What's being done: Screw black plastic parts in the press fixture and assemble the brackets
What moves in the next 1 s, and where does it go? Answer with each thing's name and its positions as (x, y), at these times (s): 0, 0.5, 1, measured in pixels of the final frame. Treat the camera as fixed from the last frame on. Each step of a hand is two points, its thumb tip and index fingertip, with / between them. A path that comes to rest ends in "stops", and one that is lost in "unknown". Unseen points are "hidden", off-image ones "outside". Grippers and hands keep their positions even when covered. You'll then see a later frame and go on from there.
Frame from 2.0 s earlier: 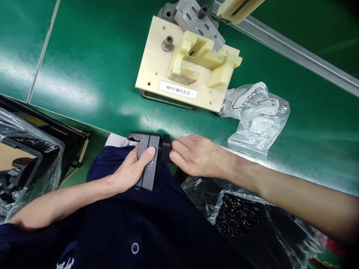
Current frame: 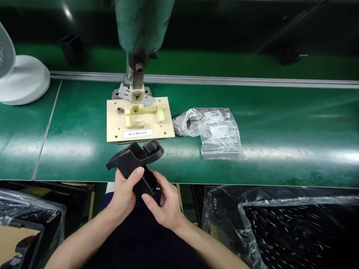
black plastic bracket assembly: (136, 163) (182, 166) (232, 68)
left hand: (142, 165)/(139, 165) (156, 177)/(157, 168) (145, 177)/(147, 165)
right hand: (144, 192)/(148, 170) (201, 196)/(197, 173) (249, 68)/(243, 78)

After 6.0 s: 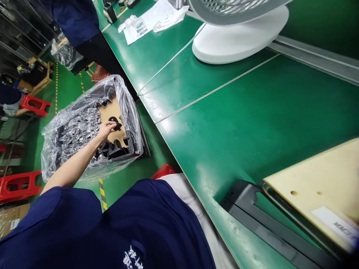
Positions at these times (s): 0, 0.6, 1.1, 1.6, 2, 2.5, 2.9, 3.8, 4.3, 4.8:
black curved clamp with knob: (114, 124) (201, 238) outside outside hidden outside outside outside stops
left hand: (118, 119)/(118, 122) (189, 215)/(201, 200) (201, 251)/(234, 254) outside outside outside outside (240, 215)/(267, 238) unknown

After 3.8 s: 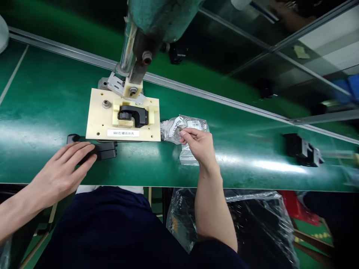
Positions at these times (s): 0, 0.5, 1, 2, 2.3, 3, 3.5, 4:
small metal clip: (180, 131) (162, 154) (142, 163) (143, 107) (127, 97) stops
left hand: (84, 163)/(97, 159) (148, 164)/(150, 171) (149, 160)/(145, 165) (114, 112)/(117, 107) (123, 99)/(129, 85) (127, 96)/(131, 85) (131, 97)/(132, 85) (129, 96)/(126, 90)
right hand: (181, 131)/(179, 132) (165, 154)/(160, 152) (146, 166)/(142, 160) (145, 108)/(142, 115) (129, 98)/(125, 104) (130, 99)/(126, 98) (131, 94)/(130, 91) (129, 92)/(130, 90)

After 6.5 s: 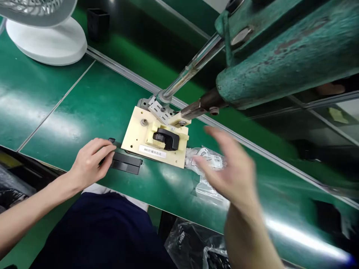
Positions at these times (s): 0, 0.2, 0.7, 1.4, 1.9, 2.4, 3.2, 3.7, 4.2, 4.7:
black curved clamp with knob: (167, 139) (172, 137) (215, 159) (227, 168) (228, 172) (221, 171) (176, 141) (171, 138) stops
small metal clip: hidden hidden hidden hidden hidden hidden (142, 198) (145, 183) (164, 144) (162, 170)
left hand: (112, 151)/(119, 150) (113, 157)/(122, 156) (158, 149)/(157, 141) (168, 153)/(176, 151) (177, 163)/(176, 158) (178, 169)/(179, 169) (135, 198)/(145, 198) (138, 184)/(148, 182) (159, 151)/(166, 148) (165, 169)/(162, 162)
right hand: (178, 151)/(187, 127) (167, 146)/(172, 128) (201, 166)/(229, 156) (210, 172)/(238, 169) (211, 174)/(241, 173) (203, 175)/(236, 172) (172, 149)/(177, 131) (167, 149)/(174, 130) (167, 150)/(171, 131) (187, 165)/(189, 157)

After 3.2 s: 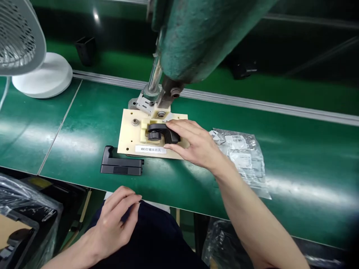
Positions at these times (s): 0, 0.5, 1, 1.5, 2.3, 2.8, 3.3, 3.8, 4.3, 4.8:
small metal clip: (140, 200) (135, 183) (156, 140) (149, 166) (144, 170) (147, 173) (153, 176) (163, 157) (158, 122) (153, 120)
left hand: (134, 201)/(143, 199) (129, 185)/(136, 181) (152, 148)/(160, 143) (151, 165)/(148, 158) (145, 165)/(145, 176) (144, 174)/(146, 180) (147, 174)/(151, 176) (148, 156)/(150, 158) (147, 118)/(154, 107) (150, 121)/(158, 115)
right hand: (164, 143)/(163, 123) (161, 143)/(161, 123) (160, 144)/(159, 124) (179, 156)/(177, 147) (147, 176)/(142, 175) (152, 176)/(149, 174) (157, 178)/(155, 182) (165, 156)/(162, 160) (160, 122)/(156, 126) (156, 119)/(152, 122)

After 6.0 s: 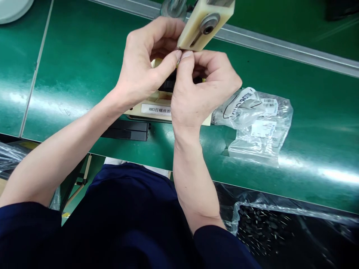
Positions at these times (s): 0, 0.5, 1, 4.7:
black curved clamp with knob: (169, 81) (169, 81) (169, 81) (180, 85)
left hand: (178, 54)/(194, 45) (179, 54)/(189, 43) (194, 43)/(185, 38) (168, 66)/(170, 75)
right hand: (189, 42)/(176, 60) (190, 48)/(190, 61) (189, 47)/(188, 61) unknown

